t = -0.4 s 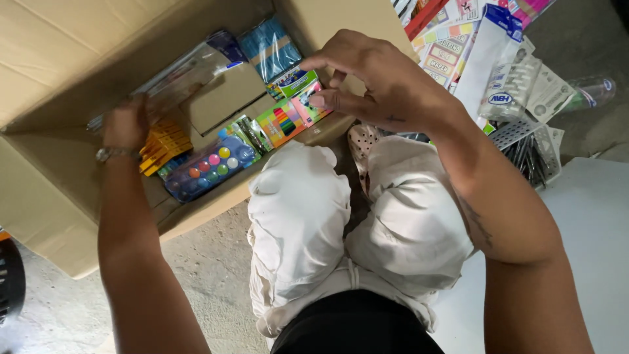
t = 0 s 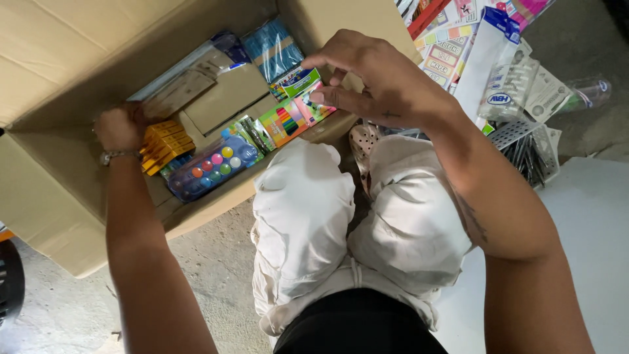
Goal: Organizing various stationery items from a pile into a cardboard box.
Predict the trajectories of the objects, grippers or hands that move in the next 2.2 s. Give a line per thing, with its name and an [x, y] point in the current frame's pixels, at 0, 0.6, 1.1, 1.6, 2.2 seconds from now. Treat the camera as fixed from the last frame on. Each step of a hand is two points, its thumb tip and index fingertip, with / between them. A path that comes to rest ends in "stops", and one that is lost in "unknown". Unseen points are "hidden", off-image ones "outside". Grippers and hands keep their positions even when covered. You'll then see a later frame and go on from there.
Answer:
left hand: [137, 109]/[139, 107] [141, 112]/[132, 102] [171, 98]/[155, 87] [463, 98]/[474, 40] [410, 57]/[406, 45]
right hand: [316, 101]/[305, 65] [320, 100]/[311, 67] [401, 69]/[398, 41] [474, 101]/[458, 95] [400, 97]/[430, 97]

